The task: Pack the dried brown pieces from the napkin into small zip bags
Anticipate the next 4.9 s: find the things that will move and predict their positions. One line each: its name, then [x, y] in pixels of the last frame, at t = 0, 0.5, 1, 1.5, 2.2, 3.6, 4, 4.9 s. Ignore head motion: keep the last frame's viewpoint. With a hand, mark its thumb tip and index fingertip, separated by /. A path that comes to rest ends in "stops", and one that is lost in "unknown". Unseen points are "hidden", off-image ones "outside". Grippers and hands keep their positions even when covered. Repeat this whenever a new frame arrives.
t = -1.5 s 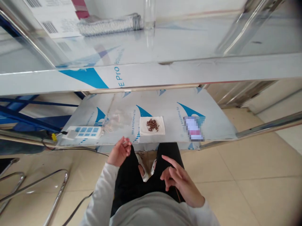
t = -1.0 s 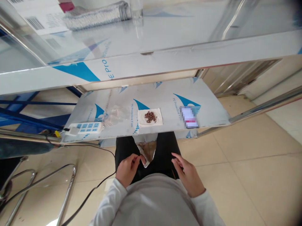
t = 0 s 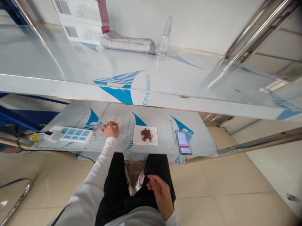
small clear zip bag: [111, 122] [139, 137] [141, 143] [142, 148] [139, 151] [143, 138] [143, 138] [138, 140]
left hand: [117, 124]/[116, 125] [138, 146]/[139, 144] [141, 142]/[142, 142] [139, 151]/[139, 153] [144, 150]/[141, 145] [147, 138]/[145, 133] [147, 137]/[145, 132] [144, 136]/[140, 135]
right hand: [152, 177]/[147, 177] [141, 137]/[136, 138] [142, 146]/[139, 142] [144, 149]/[142, 149] [151, 138]/[150, 134] [142, 135]/[142, 134] [143, 137]/[141, 138] [154, 139]/[151, 137]

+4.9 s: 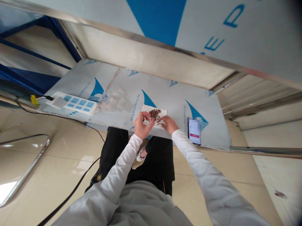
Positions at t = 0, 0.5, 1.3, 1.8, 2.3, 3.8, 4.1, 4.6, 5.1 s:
small clear zip bag: [147, 121] [148, 122] [157, 122] [159, 120] [151, 136] [151, 133] [151, 133] [154, 134] [157, 139]
left hand: [154, 118]/[149, 116] [155, 120]/[151, 117] [148, 120]/[150, 119] [153, 122]/[151, 122] [152, 134]/[152, 132] [151, 129]/[152, 125] [147, 128]/[147, 128] [148, 132]/[147, 131] [148, 132]/[148, 132]
right hand: [163, 123]/[159, 120] [158, 119]/[158, 119] [164, 117]/[161, 117] [172, 113]/[168, 113] [156, 134]/[153, 130] [154, 134]/[150, 127] [156, 132]/[155, 131] [164, 134]/[160, 136] [172, 134]/[163, 136]

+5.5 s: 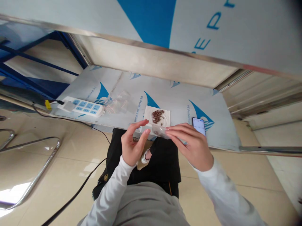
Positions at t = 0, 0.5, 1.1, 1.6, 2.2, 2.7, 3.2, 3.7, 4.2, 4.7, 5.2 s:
small clear zip bag: [159, 131] [155, 136] [155, 139] [155, 138] [158, 140] [158, 142] [179, 120] stops
small clear zip bag: hidden hidden hidden hidden hidden hidden [118, 104] [131, 113] [142, 131] [147, 143] [143, 141]
left hand: [148, 131]/[146, 121] [152, 135]/[152, 134] [152, 131]/[152, 131] [156, 134]/[154, 135] [157, 136]/[156, 136] [159, 137]/[161, 137] [125, 108]/[124, 107] [134, 111]/[133, 109] [142, 130]/[139, 128] [149, 146]/[146, 145] [148, 141]/[146, 136]
right hand: [171, 136]/[164, 134] [157, 136]/[156, 133] [158, 133]/[158, 134] [159, 138]/[160, 137] [162, 137]/[160, 138] [164, 137]/[159, 137] [181, 113]/[185, 112] [165, 121]/[164, 113] [148, 130]/[144, 131] [155, 138]/[154, 138] [163, 125]/[162, 122]

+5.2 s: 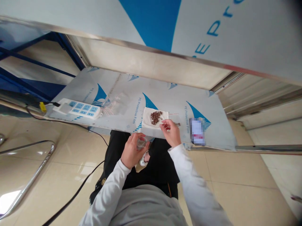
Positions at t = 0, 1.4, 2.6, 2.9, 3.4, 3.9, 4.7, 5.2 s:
small clear zip bag: [142, 143] [148, 129] [142, 129] [142, 130] [144, 130] [140, 130] [144, 133] [150, 139]
left hand: [147, 143]/[144, 137] [155, 128]/[152, 122] [148, 128]/[145, 122] [149, 128]/[145, 123] [151, 131]/[147, 124] [148, 129]/[143, 124] [152, 135]/[148, 125] [147, 128]/[147, 129]
right hand: [161, 126]/[160, 123] [150, 126]/[149, 124] [161, 120]/[159, 118] [160, 118]/[160, 116] [148, 126]/[147, 122] [155, 125]/[153, 124] [146, 136]/[147, 137] [159, 132]/[159, 129]

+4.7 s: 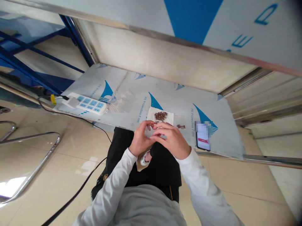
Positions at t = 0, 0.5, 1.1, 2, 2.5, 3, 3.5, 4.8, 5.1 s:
small clear zip bag: [150, 132] [157, 139] [158, 137] [160, 142] [164, 146] [180, 122] stops
small clear zip bag: hidden hidden hidden hidden hidden hidden [120, 104] [153, 148] [157, 153]
left hand: [158, 136]/[154, 125] [154, 128]/[153, 129] [158, 132]/[157, 132] [166, 138]/[164, 138] [166, 139]/[165, 143] [123, 108]/[118, 104] [123, 106]/[121, 103] [147, 141]/[144, 141] [161, 154]/[157, 158]
right hand: [152, 136]/[153, 137] [166, 133]/[166, 130] [162, 133]/[161, 131] [168, 140]/[167, 141] [172, 141]/[169, 140] [182, 116]/[188, 115] [177, 127]/[178, 122] [162, 150]/[158, 150] [158, 150]/[158, 156]

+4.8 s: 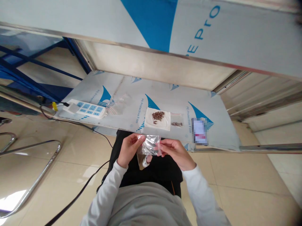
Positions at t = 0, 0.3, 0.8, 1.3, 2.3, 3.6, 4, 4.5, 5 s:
small clear zip bag: [151, 144] [155, 148] [155, 148] [154, 145] [147, 137] [144, 135] [143, 134] [146, 134] [141, 134]
left hand: [145, 138]/[142, 139] [159, 149]/[156, 153] [158, 148]/[156, 153] [160, 156]/[157, 133] [154, 139]/[148, 134] [150, 135]/[145, 130] [150, 134]/[145, 129] [149, 136]/[148, 130] [147, 134]/[143, 130]
right hand: [158, 145]/[156, 146] [155, 145]/[156, 152] [157, 147]/[154, 147] [157, 143]/[155, 147] [161, 120]/[158, 118] [156, 124]/[153, 123] [155, 121]/[154, 120] [143, 136]/[142, 132] [162, 118]/[159, 118]

